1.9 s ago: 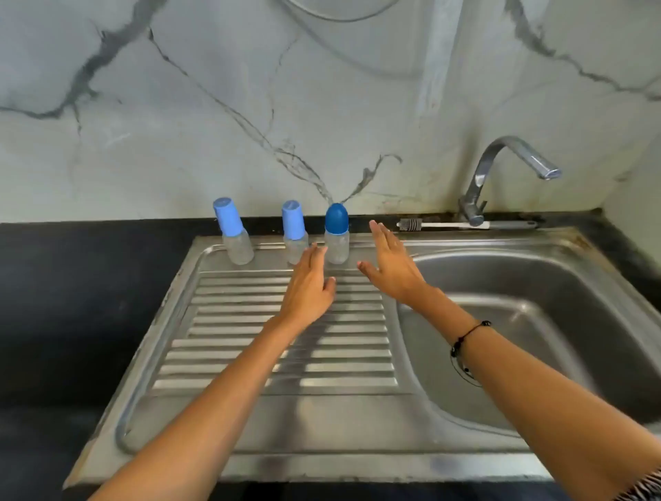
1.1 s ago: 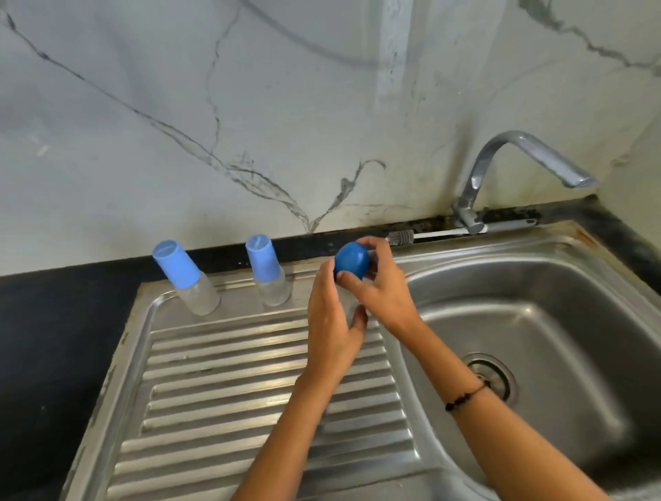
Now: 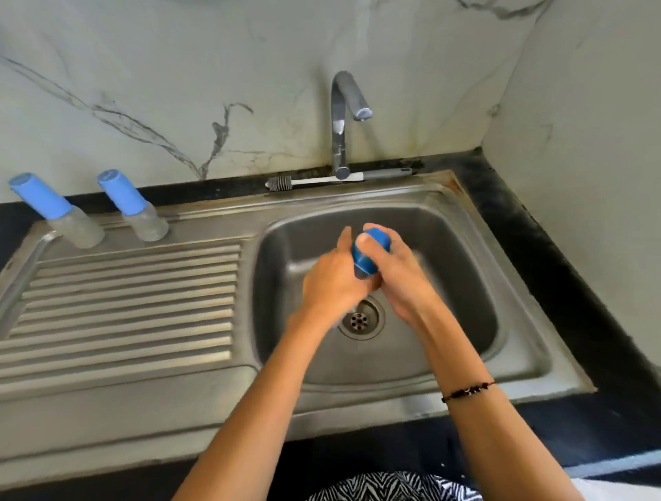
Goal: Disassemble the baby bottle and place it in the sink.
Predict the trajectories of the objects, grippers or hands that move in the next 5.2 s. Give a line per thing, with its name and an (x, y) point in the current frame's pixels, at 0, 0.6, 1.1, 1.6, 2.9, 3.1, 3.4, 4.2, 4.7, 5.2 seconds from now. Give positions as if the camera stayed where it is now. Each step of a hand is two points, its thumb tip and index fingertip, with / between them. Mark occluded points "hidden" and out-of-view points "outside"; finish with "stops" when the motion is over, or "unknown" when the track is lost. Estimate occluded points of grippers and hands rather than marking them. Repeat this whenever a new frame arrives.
clear baby bottle body: (276, 315) (349, 322) (359, 329) (364, 304) (351, 288) (348, 307) hidden hidden (356, 313) (356, 313)
dark blue bottle cap: (372, 248) (401, 246) (388, 284) (335, 286) stops
light blue screw ring: (364, 268) (357, 279) (359, 291) (371, 278) (395, 269) (384, 284) (382, 290) (361, 282) (362, 275) (358, 273)
clear bottle nipple: hidden (361, 265) (357, 279) (372, 267) (395, 272) (399, 273) (394, 278) (369, 275) hidden hidden
left hand: (381, 273)/(348, 225) (379, 284)/(356, 274) (377, 300)/(358, 296) (379, 303)/(348, 277) (333, 274)/(338, 290) (340, 299)/(331, 300) (344, 344)/(336, 332) (349, 271)/(375, 283) (351, 265)/(367, 280) (350, 262)/(362, 280)
right hand: (352, 239)/(358, 230) (394, 225)/(393, 229) (387, 287)/(397, 264) (356, 278)/(359, 282) (388, 255)/(386, 259) (378, 271)/(377, 277) (377, 274)/(372, 284) (368, 279)/(370, 274) (375, 268)/(374, 272) (371, 273)/(365, 275)

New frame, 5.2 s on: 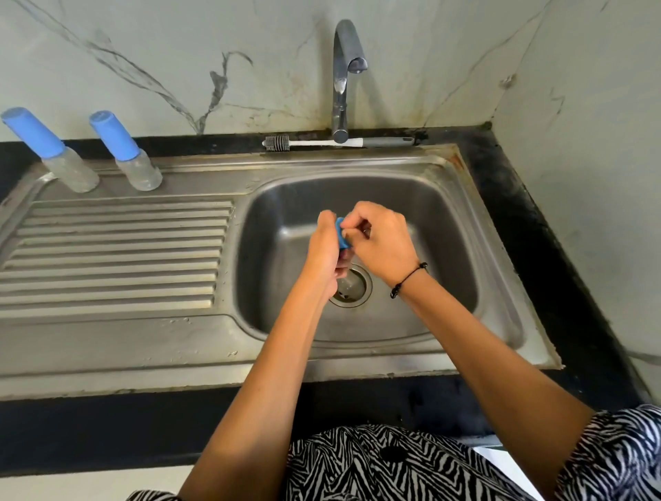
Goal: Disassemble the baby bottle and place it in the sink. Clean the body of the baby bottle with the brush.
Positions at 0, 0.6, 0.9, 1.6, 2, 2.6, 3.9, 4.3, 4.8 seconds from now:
light blue screw ring: (342, 233) (347, 233) (349, 236) (363, 295) (364, 304) (385, 312) stops
white and grey bottle brush: (340, 143) (340, 143) (340, 143) (340, 143) (340, 143) (340, 143) (340, 150) (365, 228) (396, 258)
left hand: (334, 221)/(344, 239) (349, 209)/(352, 225) (347, 211)/(353, 233) (325, 305)/(325, 295) (336, 314)/(328, 312) (331, 278)/(335, 280) (338, 158)/(346, 153) (347, 223)/(352, 222) (349, 268)/(355, 268)
right hand: (354, 234)/(347, 235) (356, 225)/(346, 216) (356, 237)/(357, 217) (368, 295)/(367, 290) (366, 302)/(372, 293) (370, 271)/(370, 277) (359, 151)/(358, 144) (361, 233)/(369, 227) (388, 253)/(393, 258)

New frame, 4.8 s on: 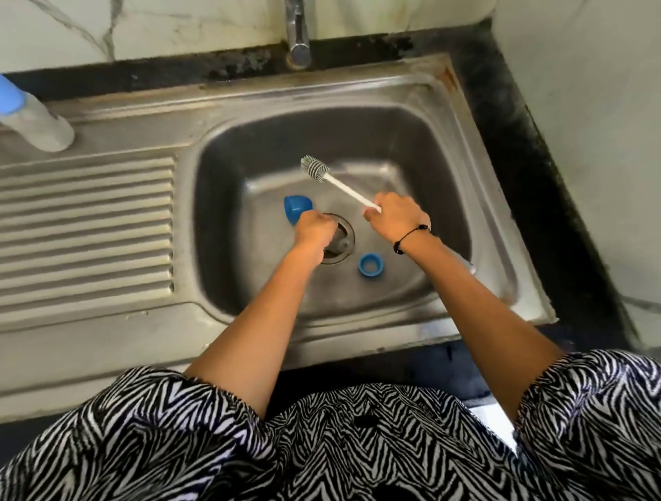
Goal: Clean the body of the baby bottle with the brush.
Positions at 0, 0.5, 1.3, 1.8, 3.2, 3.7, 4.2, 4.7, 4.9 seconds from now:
clear baby bottle body: (335, 236) (309, 224) (258, 200) (208, 180) (162, 191) (195, 156) (215, 153) (212, 149) (226, 181)
white and grey bottle brush: (380, 211) (362, 215) (337, 198) (324, 226) (284, 261) (295, 219) (295, 218) (300, 224) (308, 236)
left hand: (327, 225)/(334, 224) (315, 214)/(293, 222) (228, 206)/(243, 205) (161, 171)/(199, 165) (106, 177)/(179, 165) (174, 146)/(190, 143) (222, 155)/(201, 142) (194, 161)/(214, 146) (217, 170)/(233, 167)
right hand: (371, 206)/(376, 210) (352, 206)/(358, 219) (331, 185)/(352, 219) (319, 210)/(343, 247) (276, 240)/(314, 272) (291, 200)/(327, 235) (290, 203)/(324, 238) (291, 207)/(325, 241) (300, 222)/(330, 254)

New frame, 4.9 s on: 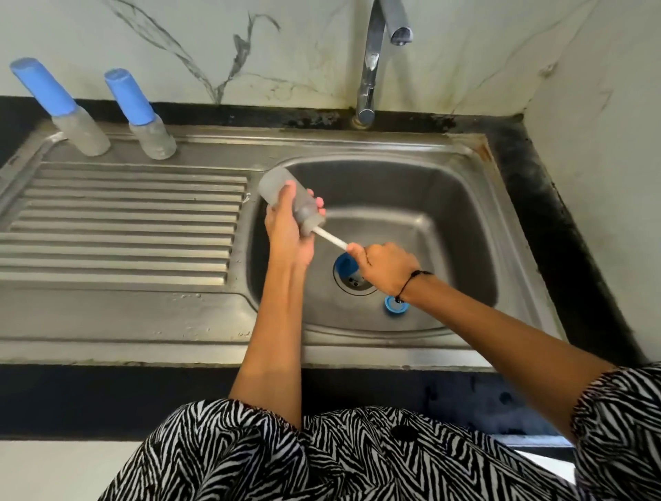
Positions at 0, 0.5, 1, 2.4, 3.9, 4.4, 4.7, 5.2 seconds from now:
clear baby bottle body: (290, 199) (302, 201) (309, 202) (301, 191) (245, 176) (257, 154) (267, 169) (256, 171)
white and grey bottle brush: (354, 251) (364, 244) (365, 236) (376, 235) (327, 225) (342, 226) (348, 235) (345, 244)
left hand: (291, 185)/(299, 189) (295, 184)/(303, 190) (291, 194)/(310, 191) (300, 172)/(295, 180) (229, 154)/(253, 166) (280, 156)/(280, 155) (300, 172)/(298, 172) (283, 170)/(286, 171)
right hand: (347, 240)/(367, 273) (355, 233)/(377, 264) (357, 226)/(381, 258) (354, 222)/(370, 230) (320, 215)/(338, 242) (328, 214)/(347, 244) (334, 223)/(353, 248) (328, 230)/(345, 254)

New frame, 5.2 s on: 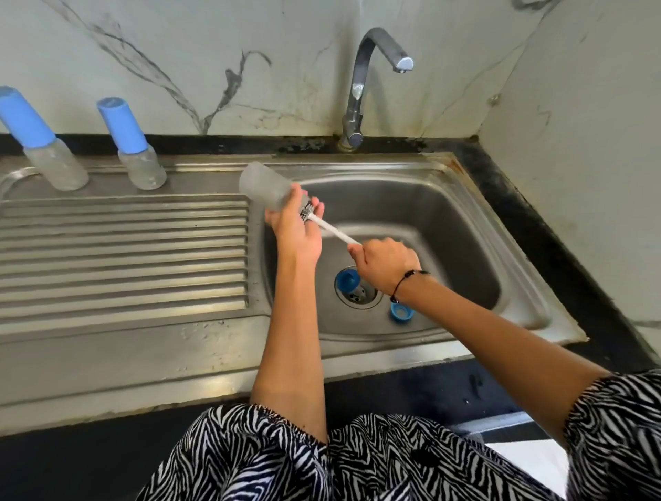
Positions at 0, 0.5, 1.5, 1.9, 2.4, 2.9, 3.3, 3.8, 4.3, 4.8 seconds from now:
clear baby bottle body: (272, 189) (277, 181) (271, 188) (280, 178) (280, 178) (280, 181) (283, 186) (272, 192) (277, 190) (279, 187)
white and grey bottle brush: (366, 251) (376, 242) (375, 236) (375, 248) (370, 244) (374, 237) (374, 245) (370, 239) (373, 237) (366, 231)
left hand: (300, 186)/(299, 188) (308, 181)/(293, 187) (309, 199)/(289, 190) (299, 190)/(284, 194) (311, 189)/(287, 195) (312, 191)/(309, 189) (316, 198)/(307, 198) (306, 194)/(301, 196) (314, 203)/(295, 196) (311, 184)/(292, 185)
right hand: (349, 239)/(366, 262) (365, 233)/(380, 256) (366, 227)/(349, 202) (366, 238)/(352, 209) (361, 234)/(347, 205) (370, 227)/(354, 197) (372, 240)/(355, 206) (363, 234)/(352, 203) (369, 230)/(352, 195) (363, 223)/(349, 188)

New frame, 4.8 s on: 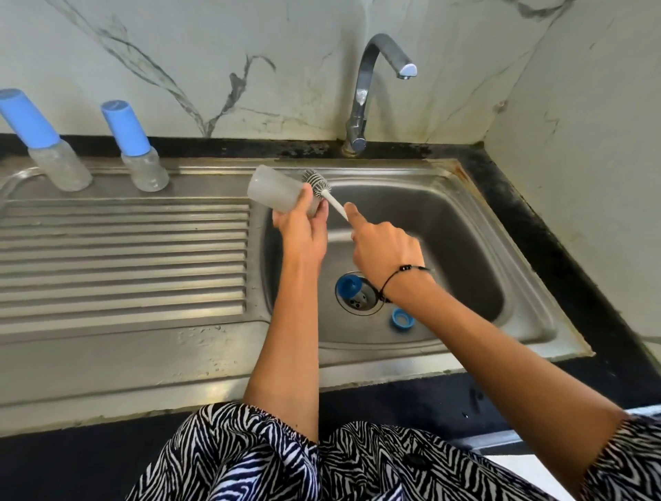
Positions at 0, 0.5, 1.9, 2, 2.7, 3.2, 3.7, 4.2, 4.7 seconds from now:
clear baby bottle body: (280, 191) (277, 186) (277, 191) (286, 184) (285, 188) (286, 188) (285, 197) (281, 216) (291, 196)
white and grey bottle brush: (367, 238) (370, 240) (370, 248) (376, 241) (383, 243) (375, 243) (372, 251) (370, 267) (396, 251)
left hand: (312, 189)/(294, 189) (299, 189)/(297, 189) (303, 193)/(313, 191) (315, 191)/(321, 187) (320, 201)/(320, 189) (302, 191)/(313, 190) (296, 188)/(319, 194) (269, 198)/(318, 188) (293, 181)/(330, 189)
right hand: (363, 230)/(350, 194) (365, 231)/(351, 196) (364, 241)/(352, 209) (371, 230)/(357, 200) (376, 230)/(363, 200) (369, 231)/(357, 202) (364, 238)/(350, 209) (357, 253)/(344, 230) (368, 237)/(351, 205)

